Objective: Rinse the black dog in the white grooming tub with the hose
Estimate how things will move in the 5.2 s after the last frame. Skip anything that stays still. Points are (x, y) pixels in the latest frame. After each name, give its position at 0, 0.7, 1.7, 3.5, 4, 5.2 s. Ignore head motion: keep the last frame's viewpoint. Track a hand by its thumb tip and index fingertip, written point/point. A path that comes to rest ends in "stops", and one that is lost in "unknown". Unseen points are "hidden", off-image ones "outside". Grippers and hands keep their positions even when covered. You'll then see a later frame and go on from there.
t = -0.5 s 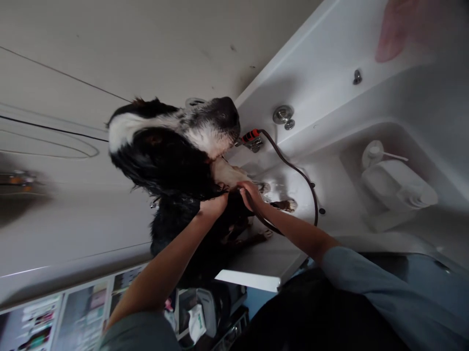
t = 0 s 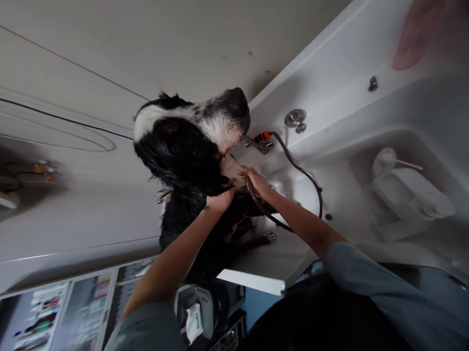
dark hose with spray nozzle: (260, 205) (267, 201) (266, 204) (285, 242) (267, 248) (275, 268)
right hand: (245, 178)/(242, 180) (251, 178)/(246, 173) (250, 178)/(247, 180) (252, 225)/(256, 214) (230, 217)/(240, 209) (248, 248)/(254, 238)

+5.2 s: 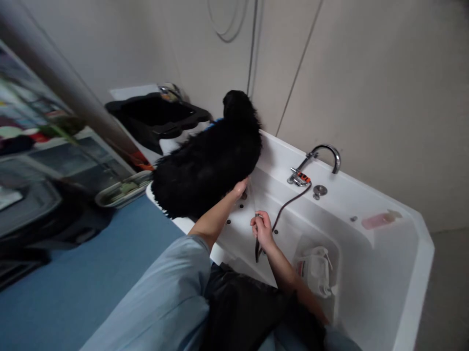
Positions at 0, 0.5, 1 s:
dark hose with spray nozzle: (258, 244) (264, 255) (270, 281)
right hand: (254, 217)/(256, 215) (262, 222)/(264, 218) (266, 249)/(271, 245)

